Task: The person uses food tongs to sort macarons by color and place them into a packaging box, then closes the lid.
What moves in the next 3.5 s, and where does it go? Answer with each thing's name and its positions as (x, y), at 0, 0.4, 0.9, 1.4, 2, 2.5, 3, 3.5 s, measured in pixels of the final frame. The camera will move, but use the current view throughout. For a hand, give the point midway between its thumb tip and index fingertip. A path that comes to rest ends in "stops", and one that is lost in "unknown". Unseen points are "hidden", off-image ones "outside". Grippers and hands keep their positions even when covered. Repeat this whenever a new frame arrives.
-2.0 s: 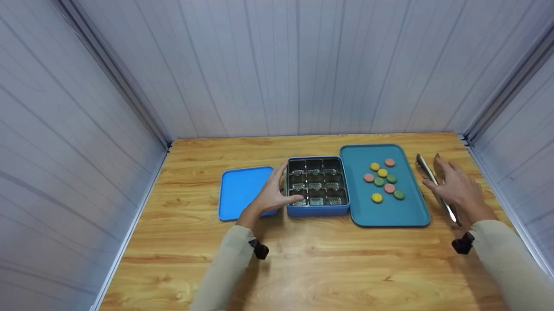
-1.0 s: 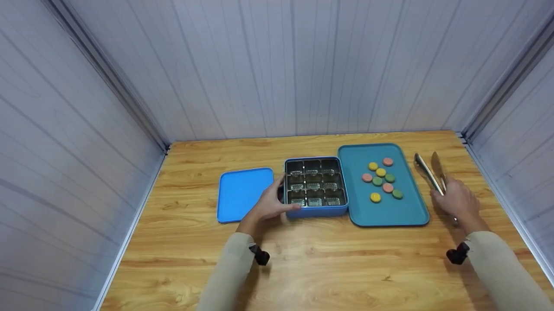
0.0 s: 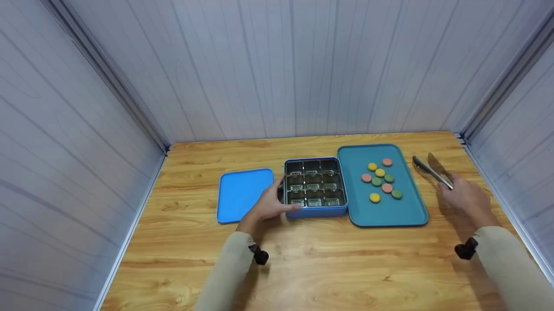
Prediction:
metal food tongs: (439, 175) (440, 166) (425, 163) (411, 161) (406, 164) (408, 160) (396, 153) (372, 152)
right hand: (442, 175) (444, 169) (430, 167) (415, 164) (410, 167) (411, 163) (401, 156) (378, 154)

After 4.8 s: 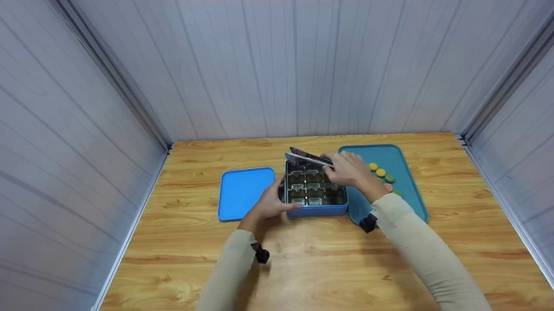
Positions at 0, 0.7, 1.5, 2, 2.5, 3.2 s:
metal food tongs: (313, 160) (310, 165) (310, 167) (324, 160) (338, 161) (358, 161)
right hand: (319, 160) (315, 166) (316, 168) (329, 161) (342, 163) (364, 163)

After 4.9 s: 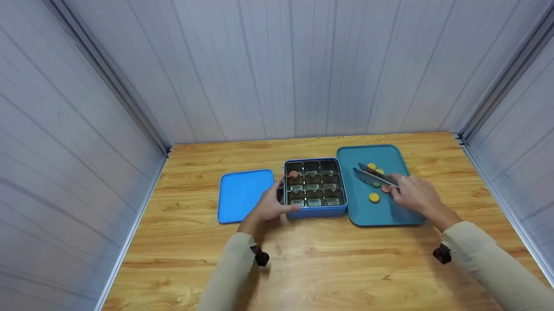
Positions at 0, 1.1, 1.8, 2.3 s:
metal food tongs: (380, 177) (382, 169) (372, 164) (360, 163)
right hand: (386, 180) (392, 173) (379, 168) (367, 166)

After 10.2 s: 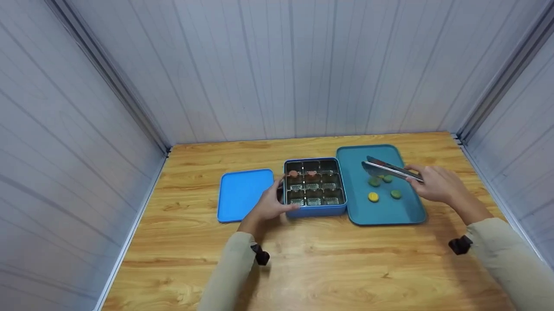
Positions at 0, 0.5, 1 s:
metal food tongs: (396, 170) (375, 162) (358, 160)
pink macaron: (374, 175) (359, 169) (344, 163)
right hand: (401, 174) (380, 164) (364, 161)

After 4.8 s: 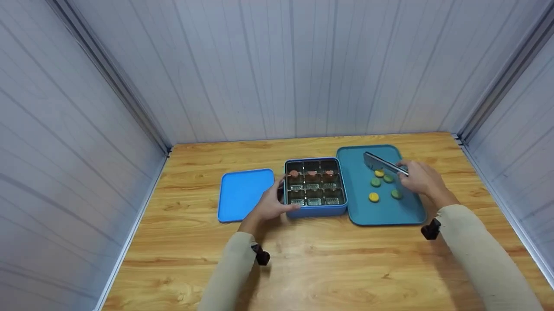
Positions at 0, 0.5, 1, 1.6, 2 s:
metal food tongs: (389, 165) (389, 160) (378, 158) (356, 161) (343, 162)
right hand: (394, 168) (394, 164) (383, 161) (362, 164) (349, 164)

